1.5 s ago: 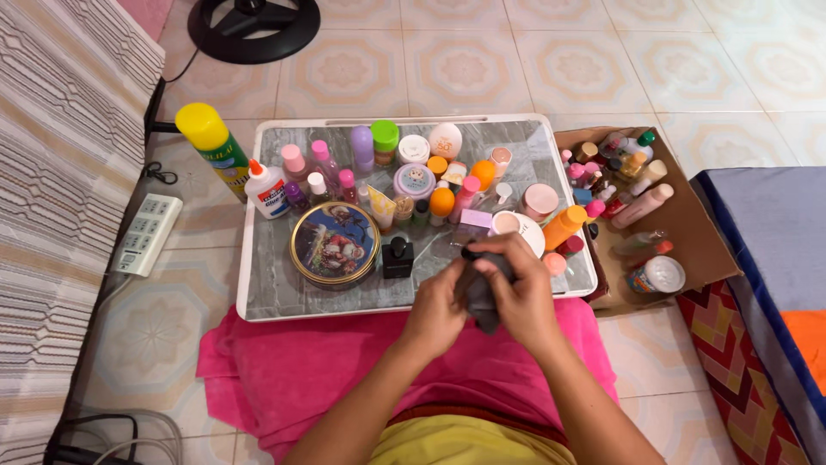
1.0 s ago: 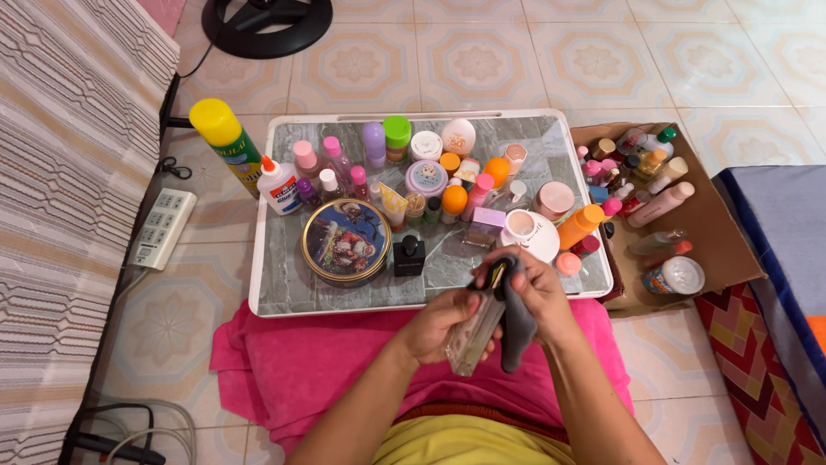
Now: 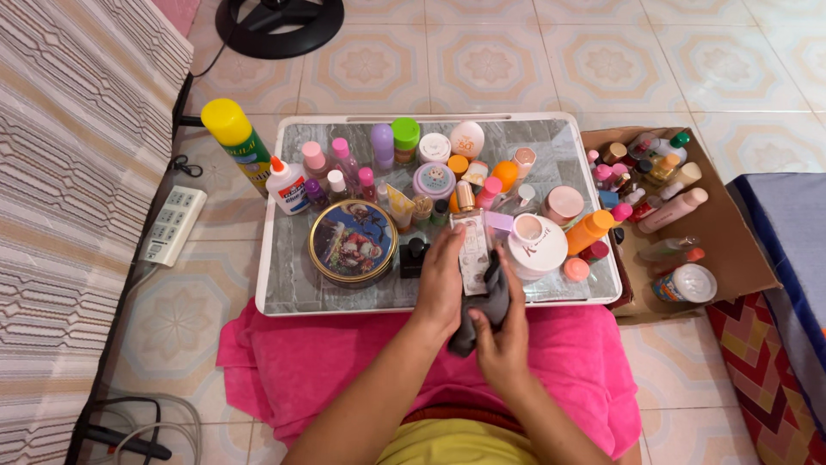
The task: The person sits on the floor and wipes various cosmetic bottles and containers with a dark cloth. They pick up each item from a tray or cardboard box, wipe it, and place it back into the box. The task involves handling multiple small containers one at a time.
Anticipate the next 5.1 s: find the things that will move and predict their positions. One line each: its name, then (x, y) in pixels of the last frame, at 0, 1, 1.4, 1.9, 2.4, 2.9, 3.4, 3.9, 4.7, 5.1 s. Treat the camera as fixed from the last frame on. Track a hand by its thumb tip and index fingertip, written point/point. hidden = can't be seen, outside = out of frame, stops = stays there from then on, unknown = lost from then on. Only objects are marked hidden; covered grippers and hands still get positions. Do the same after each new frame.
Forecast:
dark gray cloth: (485, 307) (484, 277) (498, 252) (502, 270) (481, 312) (517, 323) (480, 328) (484, 327) (486, 325) (500, 327)
clear glass perfume bottle: (471, 252) (473, 261) (483, 282) (483, 267) (484, 249) (494, 275) (468, 273) (468, 280) (469, 281) (488, 273)
gold perfume cap: (465, 196) hidden hidden hidden (485, 208) (501, 239) (463, 230) (430, 220) (454, 227) (482, 247)
left hand: (457, 230)/(480, 226) (465, 245)/(490, 246) (476, 258)/(498, 260) (479, 256)/(495, 275) (460, 231)/(486, 236) (474, 238)/(505, 233) (477, 234)/(487, 235) (413, 210)/(461, 197) (445, 219)/(479, 211) (492, 251)/(502, 245)
right hand: (476, 309)/(502, 266) (495, 266)/(510, 214) (498, 234)/(515, 186) (499, 255)/(519, 220) (478, 307)/(509, 259) (519, 276)/(513, 249) (455, 299)/(467, 263) (469, 282)/(472, 259) (472, 282)/(477, 272) (489, 287)/(495, 273)

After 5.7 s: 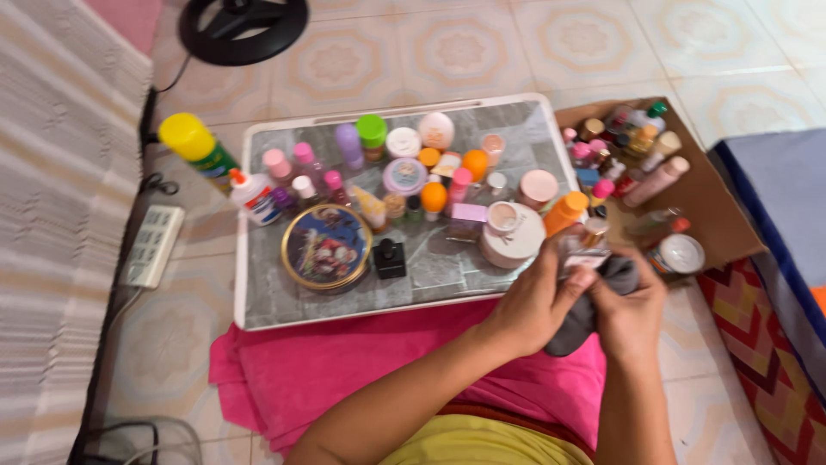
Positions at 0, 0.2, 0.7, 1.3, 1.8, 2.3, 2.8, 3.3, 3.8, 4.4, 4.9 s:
dark gray cloth: (587, 310) (655, 315) (676, 298) (645, 232) (630, 229) (689, 224) (598, 247) (465, 297) (322, 187) (294, 156) (381, 133)
clear glass perfume bottle: (583, 258) (660, 267) (665, 273) (627, 229) (618, 233) (608, 241) stops
gold perfume cap: (594, 231) (680, 242) (676, 261) (632, 219) (621, 223) (613, 235) stops
clear pink body mist bottle: (285, 178) (285, 178) (285, 178) (285, 178) (285, 178) (285, 178) (285, 178) (285, 178) (285, 178) (295, 170) (287, 156)
light pink bottle cap: (275, 161) (275, 161) (275, 161) (275, 161) (275, 161) (275, 161) (275, 161) (275, 161) (275, 161) (282, 157) (239, 115)
left hand: (588, 275)/(571, 227) (654, 297)/(637, 242) (671, 324)/(651, 274) (676, 265)/(649, 223) (680, 262)/(652, 218) (722, 255)/(686, 208) (586, 248)/(587, 218) (451, 280)/(449, 242) (232, 222)/(204, 206) (270, 172)/(254, 160) (218, 133)/(225, 108)
right hand: (582, 268)/(594, 250) (654, 273)/(675, 256) (672, 273)/(693, 259) (635, 233)/(638, 223) (635, 232)/(625, 223) (677, 224)/(696, 226) (604, 231)/(611, 209) (491, 253)/(471, 248) (327, 155)/(335, 141) (294, 135)/(284, 112) (407, 112)/(406, 105)

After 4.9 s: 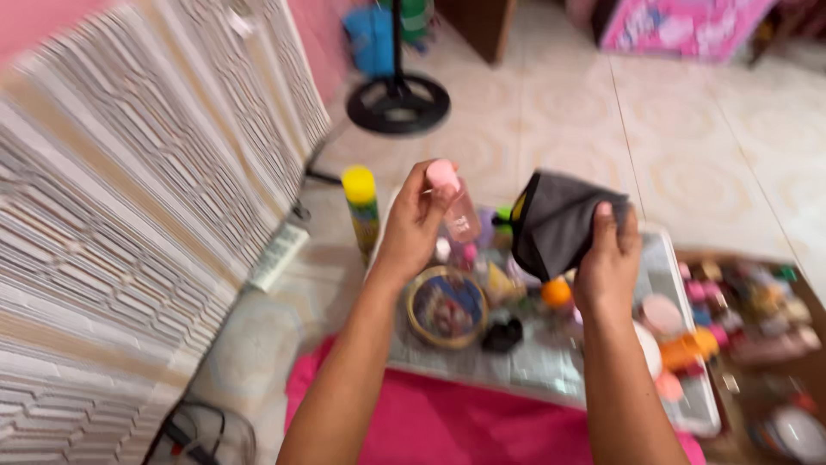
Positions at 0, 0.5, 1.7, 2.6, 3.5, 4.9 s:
dark gray cloth: (563, 222) (610, 373) (618, 363) (626, 363) (587, 386) (578, 349)
clear pink body mist bottle: (460, 216) hidden (574, 385) (572, 388) (550, 336) (560, 327)
light pink bottle cap: (441, 176) hidden (597, 348) (600, 338) (568, 308) (570, 301)
left hand: (451, 192)/(450, 172) (595, 408)/(577, 325) (583, 374)/(582, 351) (567, 352)/(599, 379) (552, 327)/(590, 336) (561, 333)/(569, 321)
right hand: (600, 213)/(593, 205) (596, 358)/(625, 331) (633, 332)/(610, 336) (626, 352)/(611, 335) (579, 388)/(592, 364) (578, 344)/(579, 326)

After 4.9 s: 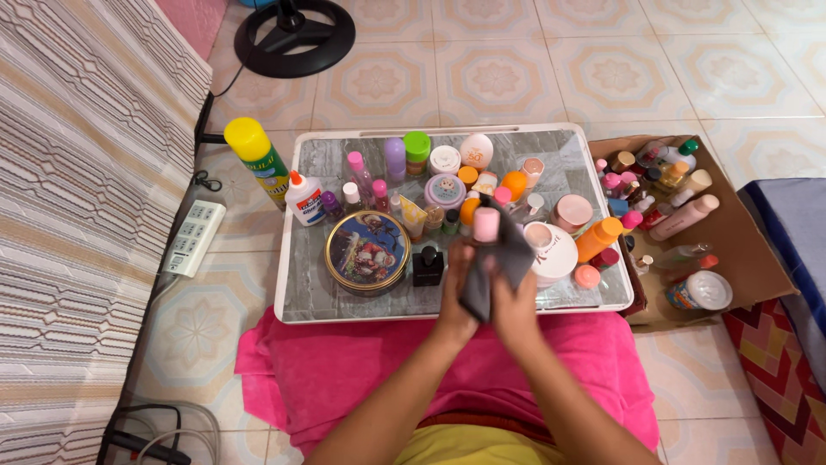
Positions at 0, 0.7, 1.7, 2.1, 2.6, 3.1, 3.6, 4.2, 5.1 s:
dark gray cloth: (497, 269) (505, 294) (508, 286) (507, 291) (508, 313) (509, 314) (488, 312) (511, 308) (742, 262)
clear pink body mist bottle: (483, 252) (478, 260) (490, 267) (491, 274) (491, 277) (490, 280) (467, 284) (491, 288) (737, 244)
light pink bottle cap: (485, 225) (480, 232) (488, 242) (481, 232) (456, 226) (450, 246) (462, 257) (492, 257) (747, 232)
left hand: (470, 256)/(481, 244) (486, 258)/(479, 225) (498, 247)/(494, 233) (493, 234)/(483, 215) (450, 235)/(454, 217) (443, 257)/(438, 231) (466, 265)/(466, 239) (500, 276)/(501, 235) (688, 278)/(695, 245)
right hand: (495, 264)/(495, 247) (483, 287)/(505, 237) (480, 286)/(502, 251) (477, 293)/(502, 255) (491, 285)/(494, 259) (490, 291)/(493, 264) (460, 309)/(474, 271) (481, 303)/(495, 267) (731, 246)/(764, 224)

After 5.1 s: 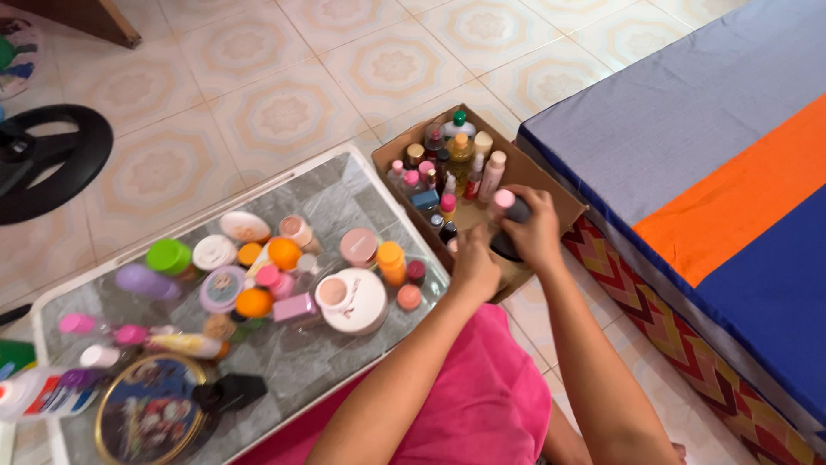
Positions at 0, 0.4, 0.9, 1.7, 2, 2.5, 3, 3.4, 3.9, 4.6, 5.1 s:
dark gray cloth: (511, 230) (480, 209) (479, 216) (381, 282) (304, 299) (315, 255) (281, 265) (219, 430) outside outside (224, 455)
clear pink body mist bottle: (498, 217) (468, 213) (465, 221) (454, 240) (449, 248) stops
light pink bottle cap: (503, 200) (469, 201) (464, 212) (455, 232) (452, 240) stops
peach spray bottle: (306, 240) (306, 240) (306, 240) (306, 240) (306, 240) (281, 234) (251, 220) (222, 364) (253, 417) outside (253, 397)
peach cap with rose-gold top: (293, 229) (293, 229) (293, 229) (293, 229) (293, 229) (275, 218) (247, 203) (203, 345) hidden hidden (229, 373)
left hand: (487, 257)/(480, 223) (466, 207)/(452, 187) (464, 212)/(455, 192) (366, 313)/(366, 278) (190, 329)/(195, 307) (229, 256)/(234, 240) (223, 274)/(211, 240) (189, 419)/(159, 365) outside/(237, 436) (229, 463)/(241, 428) (200, 433)/(217, 401)
right hand: (498, 219)/(510, 188) (471, 221)/(469, 197) (474, 229)/(466, 204) (366, 229)/(351, 235) (278, 269)/(241, 235) (273, 260)/(260, 235) (214, 247)/(211, 203) (169, 437)/(120, 347) outside outside/(191, 449) outside/(216, 430)

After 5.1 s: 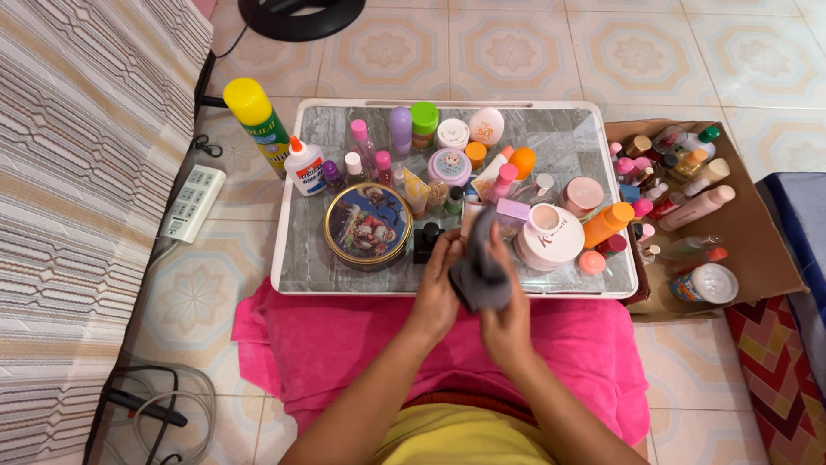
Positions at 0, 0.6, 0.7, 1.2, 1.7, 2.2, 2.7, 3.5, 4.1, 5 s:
dark gray cloth: (480, 265) (505, 278) (511, 279) (512, 252) (530, 230) (543, 222) (517, 272) (516, 279) (508, 282) (560, 264)
peach spray bottle: (465, 248) (493, 233) (492, 234) (493, 257) (494, 280) (505, 250) (490, 253) (499, 260) (490, 263) (539, 253)
peach cap with rose-gold top: (471, 218) (502, 205) (502, 206) (495, 253) (489, 298) (496, 283) (496, 215) (444, 191) (457, 212) (552, 217)
left hand: (452, 243)/(465, 230) (479, 232)/(507, 231) (482, 233)/(511, 232) (486, 250)/(492, 236) (494, 243)/(499, 249) (492, 241)/(511, 252) (487, 234)/(489, 219) (416, 188)/(447, 177) (451, 200)/(453, 184) (547, 248)/(540, 217)
right hand: (482, 289)/(488, 243) (495, 296)/(508, 260) (495, 289)/(514, 264) (504, 271)/(525, 233) (513, 229)/(525, 213) (537, 225)/(548, 207) (495, 287)/(509, 248) (486, 279)/(494, 252) (479, 284)/(482, 266) (528, 268)/(535, 236)

